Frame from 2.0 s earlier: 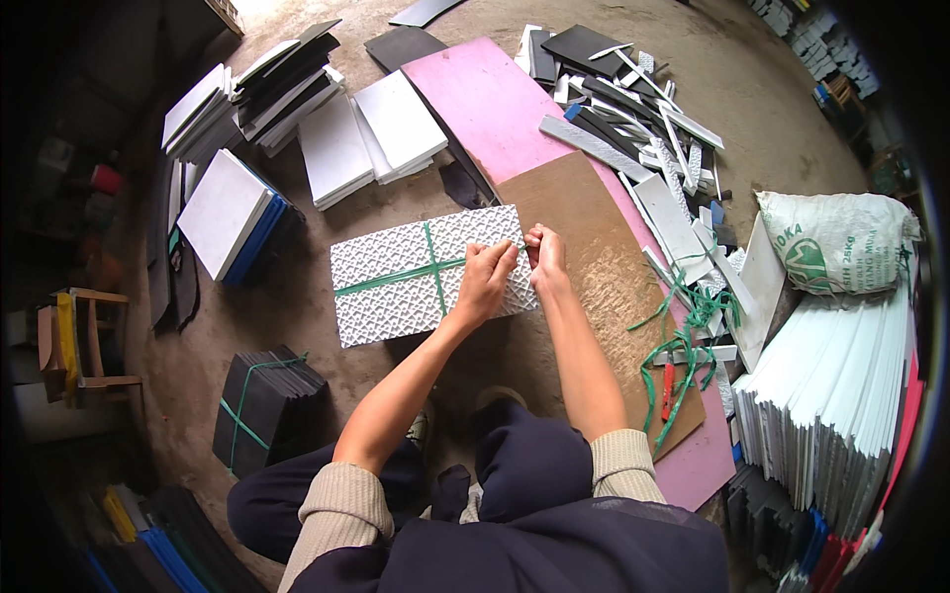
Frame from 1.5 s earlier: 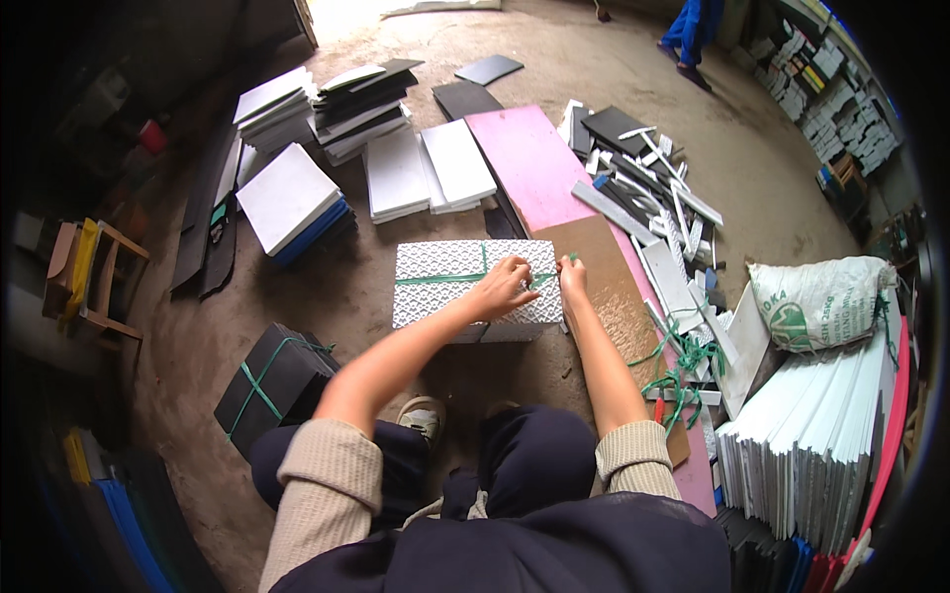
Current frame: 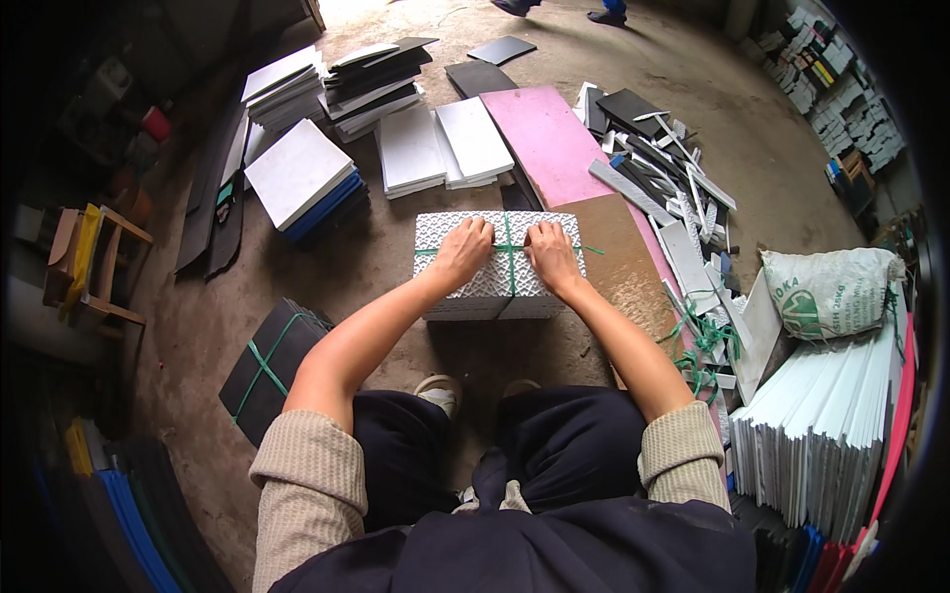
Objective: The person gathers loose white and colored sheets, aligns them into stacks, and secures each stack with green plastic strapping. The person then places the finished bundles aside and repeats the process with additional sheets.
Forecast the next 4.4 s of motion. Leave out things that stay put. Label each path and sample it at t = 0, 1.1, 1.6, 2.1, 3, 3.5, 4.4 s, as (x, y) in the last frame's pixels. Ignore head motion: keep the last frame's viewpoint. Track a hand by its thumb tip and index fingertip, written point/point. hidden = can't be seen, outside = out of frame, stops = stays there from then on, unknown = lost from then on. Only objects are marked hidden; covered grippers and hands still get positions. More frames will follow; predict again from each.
strapped bundle of white patterned sheets: (499, 264) (416, 227) (195, 357) (210, 375) (224, 346) (190, 329) (181, 330)
strapped bundle of black sheets: (270, 368) (270, 368) (270, 368) (270, 368) (300, 402) (264, 376) (277, 355)
left hand: (488, 246)/(486, 237) (408, 196)/(387, 193) (154, 328)/(156, 339) (186, 343)/(164, 345) (275, 394)/(300, 372) (228, 362)/(262, 379) (323, 310)/(315, 305)
right hand: (528, 251)/(533, 239) (431, 182)/(464, 169) (164, 312)/(180, 288) (191, 326)/(192, 305) (310, 350)/(307, 314) (253, 326)/(253, 294) (399, 239)/(404, 233)

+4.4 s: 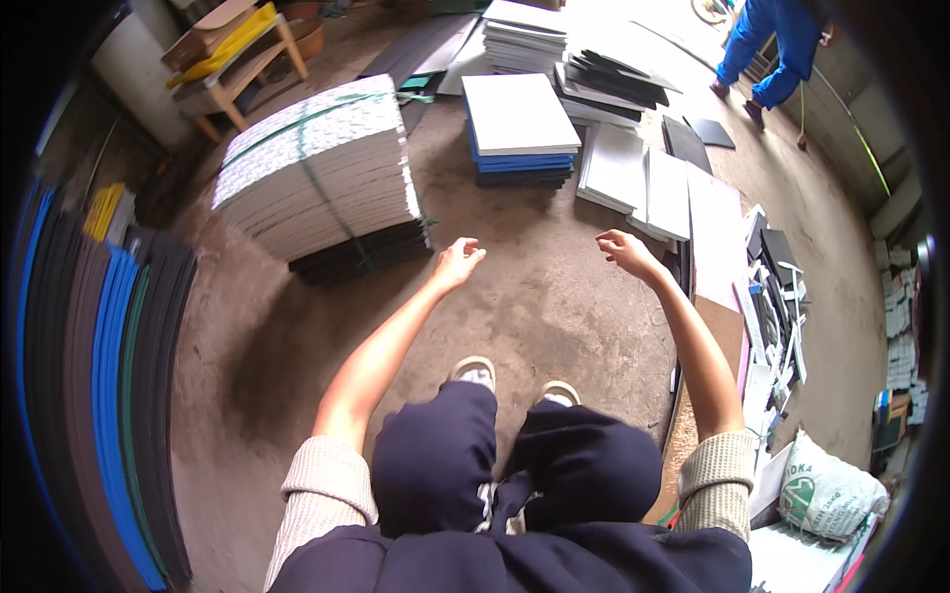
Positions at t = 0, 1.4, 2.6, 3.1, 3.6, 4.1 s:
stack of white and blue sheets: (520, 120) (526, 123) (570, 238) (592, 225) (564, 234) (567, 237)
stack of loose black sheets: (522, 178) (528, 189) (570, 251) stops
left hand: (484, 251)/(472, 240) (501, 193)/(484, 188) (522, 253)/(497, 230) (577, 245)/(548, 208) (527, 254)/(498, 245) (516, 246)/(504, 253)
right hand: (597, 241)/(597, 238) (560, 183)/(578, 183) (596, 259)/(612, 257) (627, 261)/(624, 269) (606, 262)/(621, 256) (595, 262)/(608, 262)

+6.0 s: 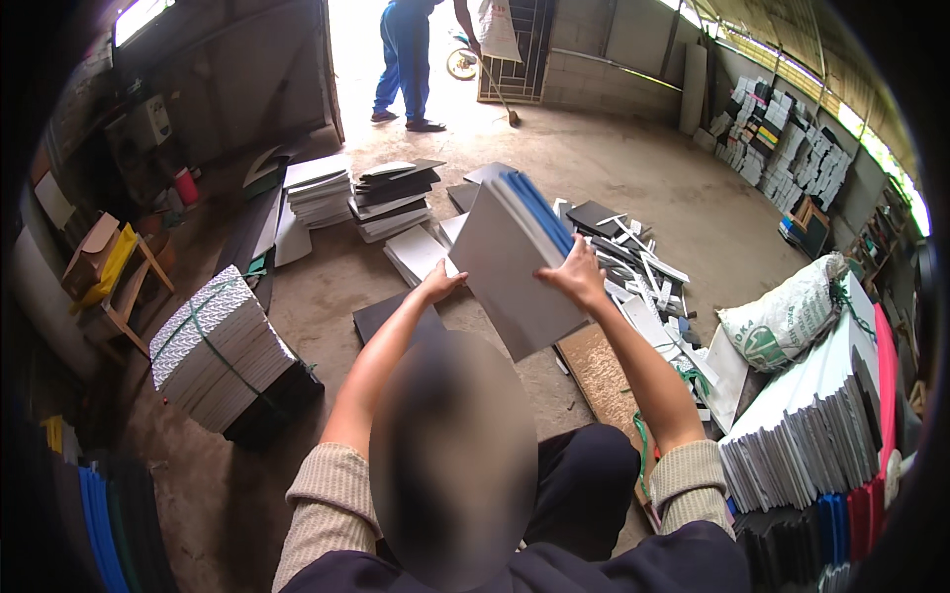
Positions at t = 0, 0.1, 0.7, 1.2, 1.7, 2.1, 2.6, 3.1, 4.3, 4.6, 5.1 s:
stack of white and blue sheets: (518, 262) (523, 282) (518, 327) (524, 324) (528, 296) (525, 325) (525, 314) (523, 347) (518, 316) (587, 332) (587, 332)
left hand: (464, 272)/(438, 259) (461, 271)/(437, 262) (502, 304)/(501, 281) (486, 294)/(466, 265) (513, 294)/(533, 245) (527, 334)/(546, 294) (512, 320)/(525, 276) (477, 344)/(468, 321) (485, 302)/(473, 307) (562, 321)/(544, 322) (547, 331)/(525, 318)
right hand: (535, 273)/(577, 235) (530, 298)/(564, 256) (522, 356)/(545, 312) (520, 340)/(545, 302) (542, 339)/(577, 306) (533, 374)/(561, 341) (541, 350)/(572, 307) (506, 348)/(529, 308) (554, 292)/(550, 302) (614, 312)/(621, 315) (592, 319)/(609, 304)

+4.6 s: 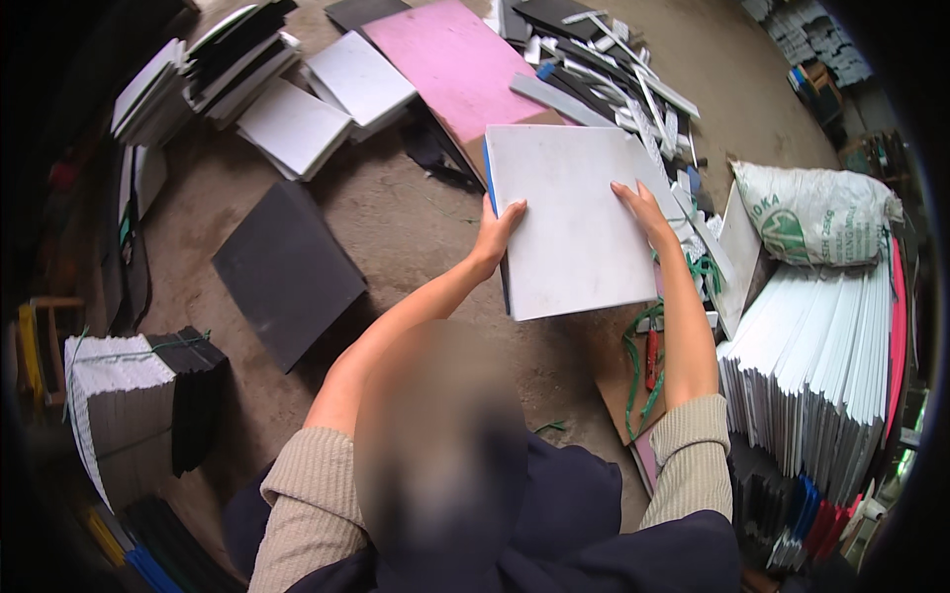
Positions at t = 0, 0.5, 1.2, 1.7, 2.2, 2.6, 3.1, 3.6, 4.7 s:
stack of loose black sheets: (289, 274) (289, 274) (302, 265) (306, 270) (292, 234) (338, 255) (343, 247) (328, 252) (344, 253)
left hand: (529, 205)/(500, 194) (505, 221)/(469, 194) (262, 280)/(253, 289) (258, 278)/(270, 284) (269, 322)/(226, 264) (317, 324)/(253, 267) (321, 310)/(256, 253) (314, 307)/(289, 250) (298, 267)/(304, 251)
right hand: (616, 186)/(624, 181) (579, 188)/(607, 165) (314, 232)/(353, 195) (317, 228)/(340, 234) (374, 257)/(371, 203) (415, 268)/(400, 231) (424, 273)/(400, 217) (239, 213)/(255, 157) (395, 224)/(406, 202)

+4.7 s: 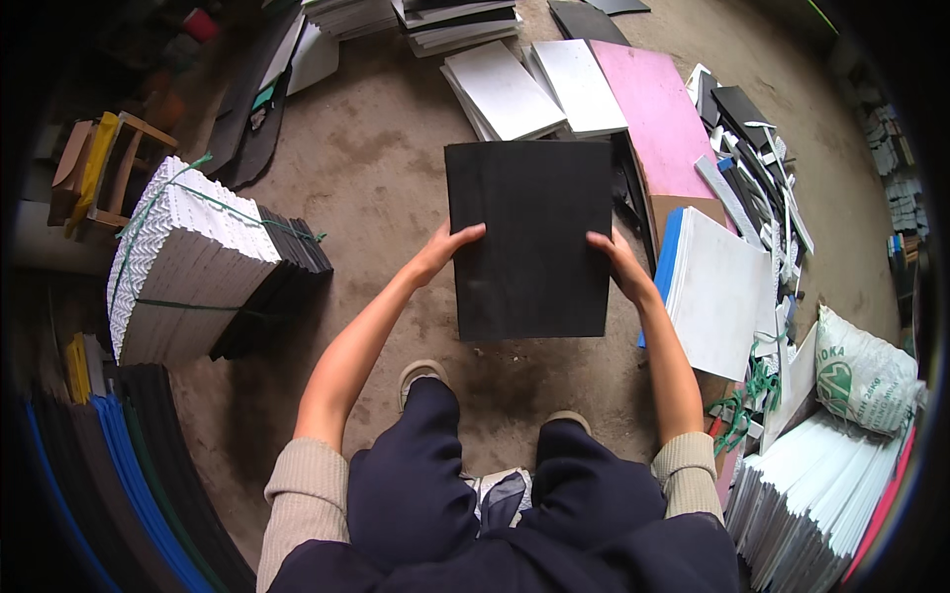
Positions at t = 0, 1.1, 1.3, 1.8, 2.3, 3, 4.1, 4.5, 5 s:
stack of white and blue sheets: (712, 292) (709, 300) (700, 298) (694, 296) (570, 233) (542, 252) (556, 259) stops
stack of loose black sheets: (530, 239) (535, 350) stops
green plastic strap: (745, 400) (745, 400) (745, 400) (745, 400) (745, 400) (745, 400) (745, 400) (716, 424) (780, 419)
left hand: (483, 229)/(475, 215) (672, 295)/(640, 252) (688, 298)/(636, 259) (660, 286)/(639, 259) (492, 230)/(496, 233) (500, 240)/(468, 201) (642, 321)/(666, 278) (654, 409)/(671, 401) (707, 372)/(714, 365)
right hand: (591, 239)/(590, 221) (752, 301)/(770, 305) (738, 311)/(743, 314) (735, 316)/(729, 308) (639, 238)/(633, 225) (600, 254)/(616, 236) (681, 393)/(689, 379) (704, 451)/(713, 453) (806, 421)/(800, 414)

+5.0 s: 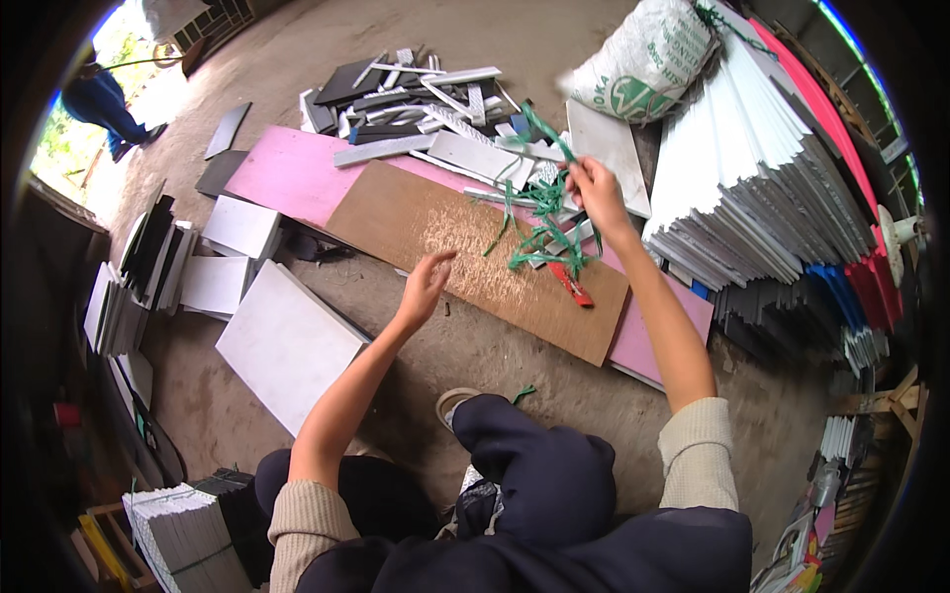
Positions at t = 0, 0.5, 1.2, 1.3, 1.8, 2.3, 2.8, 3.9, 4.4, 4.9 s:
green plastic strap: (552, 200) (462, 53) (406, 258) (421, 263) (412, 262) (362, 269) (393, 253) (403, 234) (291, 262) (276, 266)
red utility knife: (572, 285) (572, 285) (572, 285) (572, 285) (572, 285) (572, 285) (572, 285) (633, 249) (482, 294) (460, 352)
left hand: (449, 267)/(454, 254) (507, 206)/(481, 91) (287, 299)/(285, 304) (291, 303)/(284, 310) (267, 310)/(261, 326) (356, 257)/(357, 246) (382, 258)/(387, 251) (442, 270)/(437, 231) (382, 292)/(361, 227) (374, 310)/(363, 244)
right hand: (571, 167)/(561, 172) outside (588, 174)/(579, 170) (605, 187)/(598, 182) (656, 166)/(649, 161) (412, 263)/(398, 198) (511, 202)/(506, 164) (636, 262)/(642, 249) (451, 257)/(456, 262) (411, 320)/(392, 282)

